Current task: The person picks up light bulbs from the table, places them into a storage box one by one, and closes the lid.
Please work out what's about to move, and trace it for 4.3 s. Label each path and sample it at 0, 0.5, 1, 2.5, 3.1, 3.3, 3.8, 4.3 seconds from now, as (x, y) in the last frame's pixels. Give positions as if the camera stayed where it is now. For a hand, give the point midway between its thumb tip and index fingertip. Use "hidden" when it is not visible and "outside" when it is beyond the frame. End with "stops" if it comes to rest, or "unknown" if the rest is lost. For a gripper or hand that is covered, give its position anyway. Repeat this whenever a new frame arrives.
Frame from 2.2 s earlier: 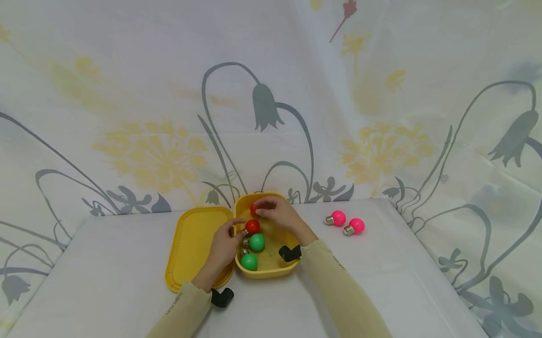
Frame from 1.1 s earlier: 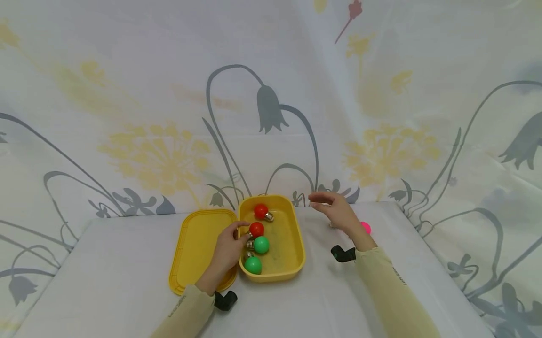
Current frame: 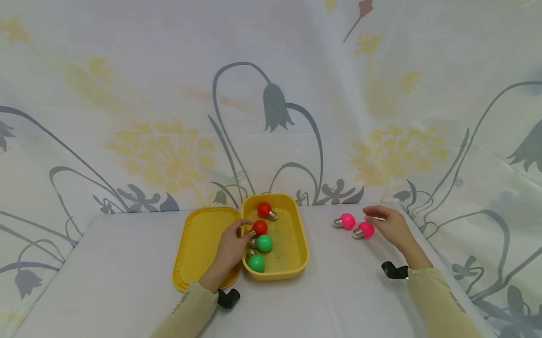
pink light bulb: (364, 230) (364, 230) (364, 230) (364, 230) (359, 228) (356, 226) (345, 222) (333, 219)
right hand: (366, 213) (366, 220) (367, 225) (366, 226) (361, 223) (357, 221) (346, 218) (335, 214)

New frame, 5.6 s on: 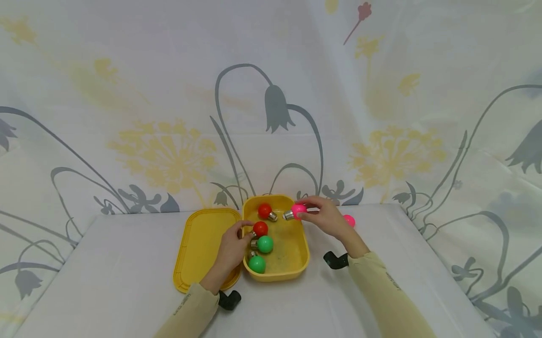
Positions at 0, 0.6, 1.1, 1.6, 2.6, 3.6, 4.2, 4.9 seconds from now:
pink light bulb: (296, 212) (281, 211) (271, 209) (266, 210) (264, 218) (262, 224) stops
right hand: (298, 209) (282, 209) (273, 205) (268, 207) (266, 216) (265, 223) (266, 219) (268, 210)

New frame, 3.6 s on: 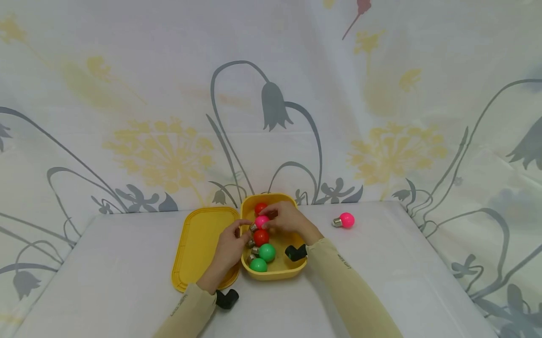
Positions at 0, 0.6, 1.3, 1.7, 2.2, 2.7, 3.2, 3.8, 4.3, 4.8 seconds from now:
right hand: (264, 222) (265, 217) (266, 208) (274, 203) (291, 201) (306, 204) (327, 204) (348, 209) (350, 214) (348, 218)

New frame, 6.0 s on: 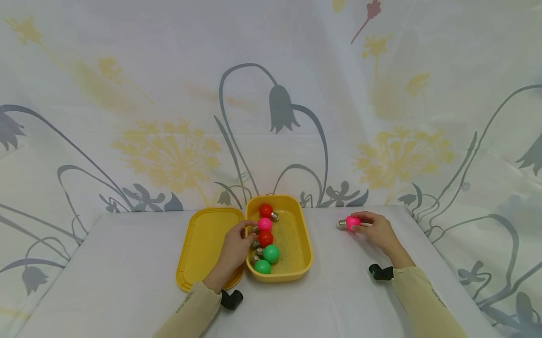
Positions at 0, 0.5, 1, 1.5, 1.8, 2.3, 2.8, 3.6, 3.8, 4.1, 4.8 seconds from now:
pink light bulb: (350, 223) (350, 224) (348, 224) (343, 225) (341, 224) (336, 223) (331, 224) (317, 223) (312, 222) (304, 222) (287, 216)
right hand: (353, 221) (353, 221) (351, 221) (347, 223) (343, 222) (338, 221) (332, 222) (319, 221) (314, 221) (306, 220) (290, 215)

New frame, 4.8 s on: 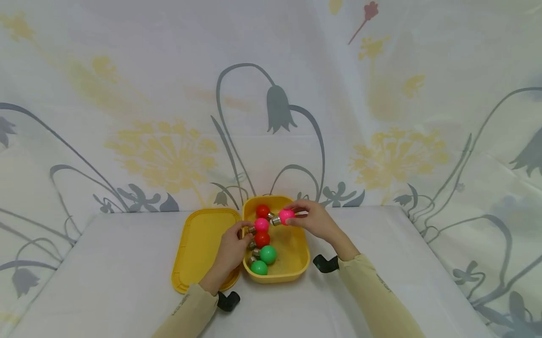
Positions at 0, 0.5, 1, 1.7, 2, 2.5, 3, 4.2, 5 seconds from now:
pink light bulb: (285, 217) (276, 215) (273, 217) (276, 222) (276, 223) (277, 225) (279, 228) (292, 236) (292, 236)
left hand: (256, 229) (256, 230) (256, 229) (255, 229) (255, 229) (255, 229) (255, 230) (249, 224) (205, 229)
right hand: (287, 215) (278, 212) (277, 215) (279, 219) (278, 220) (278, 222) (278, 220) (278, 212) (251, 236)

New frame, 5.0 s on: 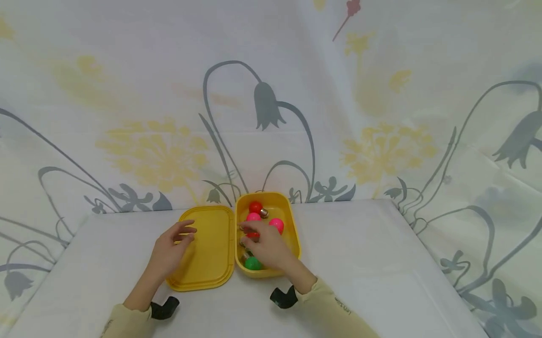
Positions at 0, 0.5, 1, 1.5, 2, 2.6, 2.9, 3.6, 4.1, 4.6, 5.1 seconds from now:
yellow box lid: (202, 248) (202, 248) (202, 248) (202, 248) (200, 248) (193, 249) (191, 248) (183, 244) (180, 235) (179, 232) (177, 225)
left hand: (198, 227) (173, 233) (170, 235) (175, 239) (176, 240) (166, 237) (164, 237) (155, 239) (151, 233) (147, 230) (144, 224)
right hand: (243, 232) (212, 245) (211, 239) (213, 239) (210, 241) (208, 241) (208, 240) (205, 237) (213, 227) (214, 222) (212, 219)

